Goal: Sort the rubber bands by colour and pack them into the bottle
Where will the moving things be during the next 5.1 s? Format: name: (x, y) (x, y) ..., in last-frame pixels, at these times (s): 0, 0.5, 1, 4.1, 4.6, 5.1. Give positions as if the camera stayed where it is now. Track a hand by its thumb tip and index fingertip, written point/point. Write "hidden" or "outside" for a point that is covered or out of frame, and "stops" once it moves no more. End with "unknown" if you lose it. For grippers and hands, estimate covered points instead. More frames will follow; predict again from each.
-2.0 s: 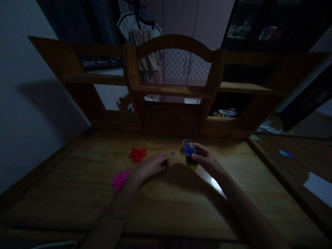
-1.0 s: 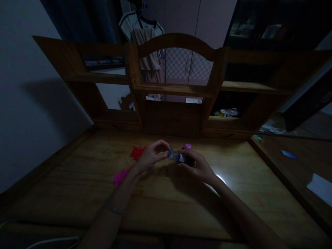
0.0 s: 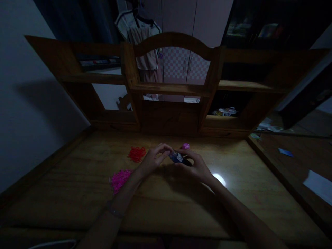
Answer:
clear plastic bottle: (181, 160) (182, 161) (197, 149) (192, 151) stops
small bunch of blue rubber bands: (171, 153) (171, 153) (171, 153) hidden hidden (165, 161)
left hand: (170, 151)/(172, 152) (171, 150)/(170, 147) (168, 141)/(171, 138) (169, 161)/(171, 160) unknown
right hand: (178, 164)/(176, 152) (179, 165)/(177, 153) (198, 145)/(195, 139) (191, 150)/(189, 142) stops

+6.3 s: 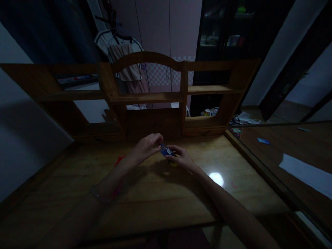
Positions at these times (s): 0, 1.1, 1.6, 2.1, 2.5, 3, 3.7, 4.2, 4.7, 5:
clear plastic bottle: (169, 155) (168, 155) (159, 167) (134, 184) (119, 186) (119, 187) (134, 181) (133, 181) (132, 179) (132, 177)
bunch of pink rubber bands: (110, 192) (110, 192) (110, 192) (110, 192) (108, 191) (109, 190) (117, 188) (118, 189) (117, 186) (115, 183)
left hand: (162, 146)/(162, 144) (142, 140)/(144, 139) (101, 186)/(101, 181) (97, 183)/(108, 177) (93, 181)/(108, 174) (95, 182)/(107, 173) (118, 182)/(110, 166) (121, 182)/(117, 170) (111, 179)/(114, 168) (108, 179)/(112, 166)
right hand: (167, 157)/(166, 147) (166, 159)/(165, 149) (159, 173)/(154, 161) (136, 190)/(128, 181) (121, 192)/(115, 185) (119, 195)/(112, 187) (135, 187)/(127, 177) (134, 186)/(125, 178) (134, 187)/(126, 174) (132, 186)/(128, 170)

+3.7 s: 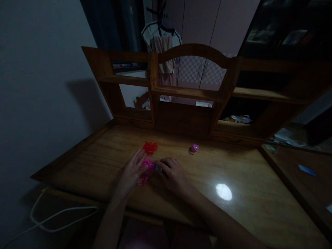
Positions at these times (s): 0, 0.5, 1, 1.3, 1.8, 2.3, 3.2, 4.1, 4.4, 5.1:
clear plastic bottle: (160, 168) (160, 168) (161, 166) (163, 164) (163, 164) (163, 165) (159, 174) (162, 171) (163, 168) (169, 159)
left hand: (149, 165)/(142, 148) (151, 165)/(146, 153) (146, 160)/(148, 151) (146, 159)/(149, 149) (140, 155)/(143, 144) (148, 163)/(158, 155) (155, 163)/(160, 172) (148, 160)/(155, 168) (141, 159)/(143, 159) (146, 174)/(150, 168)
right hand: (160, 173)/(155, 163) (160, 173)/(154, 163) (161, 174)/(157, 160) (161, 172)/(160, 157) (161, 171)/(161, 157) (161, 172)/(163, 158) (155, 183)/(155, 167) (158, 179)/(156, 166) (159, 174)/(158, 162) (165, 164)/(167, 153)

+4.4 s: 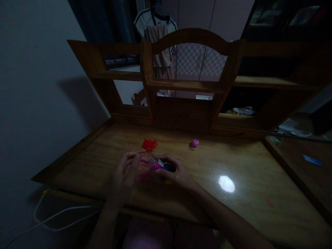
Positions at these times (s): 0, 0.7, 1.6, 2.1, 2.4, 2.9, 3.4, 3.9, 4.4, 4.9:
clear plastic bottle: (161, 166) (168, 157) (164, 161) (158, 166) (159, 166) (160, 164) (161, 164) (163, 162) (162, 163) (165, 156)
bunch of pink rubber bands: (145, 171) (145, 171) (144, 174) (142, 167) (146, 166) (148, 165) (150, 163) (153, 161) (153, 164) (124, 179)
left hand: (138, 158)/(141, 157) (146, 172)/(150, 165) (144, 172)/(146, 172) (142, 164)/(143, 163) (145, 164)/(145, 159) (146, 160)/(145, 160) (146, 159)/(147, 159) (146, 157)/(149, 155) (149, 157)/(148, 155) (131, 157)/(133, 155)
right hand: (157, 172)/(156, 160) (164, 161)/(165, 150) (162, 166)/(160, 155) (159, 175)/(154, 161) (160, 175)/(154, 161) (159, 173)/(156, 159) (160, 172)/(157, 158) (161, 169)/(159, 157) (160, 171)/(158, 158) (164, 164)/(165, 149)

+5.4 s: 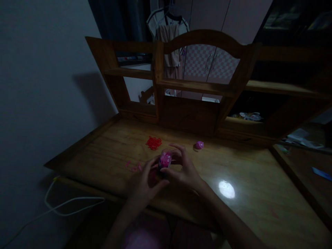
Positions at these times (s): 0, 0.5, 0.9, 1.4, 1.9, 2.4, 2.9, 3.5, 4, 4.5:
clear plastic bottle: (164, 163) (156, 174) (99, 172) (107, 169) (110, 167) (128, 161) (130, 162) (137, 169) stops
bunch of pink rubber bands: (137, 168) (137, 168) (137, 168) (147, 178) (145, 175) (140, 176) (139, 167) (139, 155) stops
left hand: (164, 176)/(158, 158) (161, 177)/(158, 162) (114, 167)/(106, 166) (117, 167)/(111, 165) (119, 165)/(114, 163) (135, 161)/(133, 159) (137, 164)/(135, 160) (144, 172)/(144, 162) stops
right hand: (164, 172)/(170, 148) (157, 181)/(155, 173) (145, 158)/(142, 160) (130, 169)/(129, 169) (158, 169)/(155, 166) (143, 183)/(138, 176) (150, 175)/(149, 172) (144, 154)/(141, 152) (142, 156)/(138, 159) (143, 153)/(136, 155)

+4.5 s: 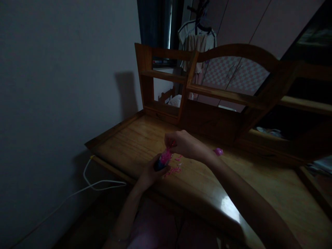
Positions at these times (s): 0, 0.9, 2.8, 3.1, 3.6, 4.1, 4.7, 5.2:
clear plastic bottle: (162, 161) (162, 158) (163, 160) (163, 159) (164, 163) (157, 155) (147, 154) (148, 154)
bunch of pink rubber bands: (169, 151) (168, 148) (176, 170) (176, 170) (176, 170) (176, 170) (175, 166) (174, 168)
left hand: (170, 166)/(168, 157) (170, 162)/(166, 156) (170, 167)/(166, 155) (170, 166)/(166, 155) (171, 169)/(168, 157) (166, 158)/(161, 153) (155, 153)/(150, 149) (155, 153)/(152, 151)
right hand: (174, 148)/(168, 149) (168, 145)/(167, 145) outside (213, 227)/(211, 222) (173, 152)/(172, 151) (182, 156)/(180, 150) (171, 155)/(166, 154) (174, 159)/(171, 161)

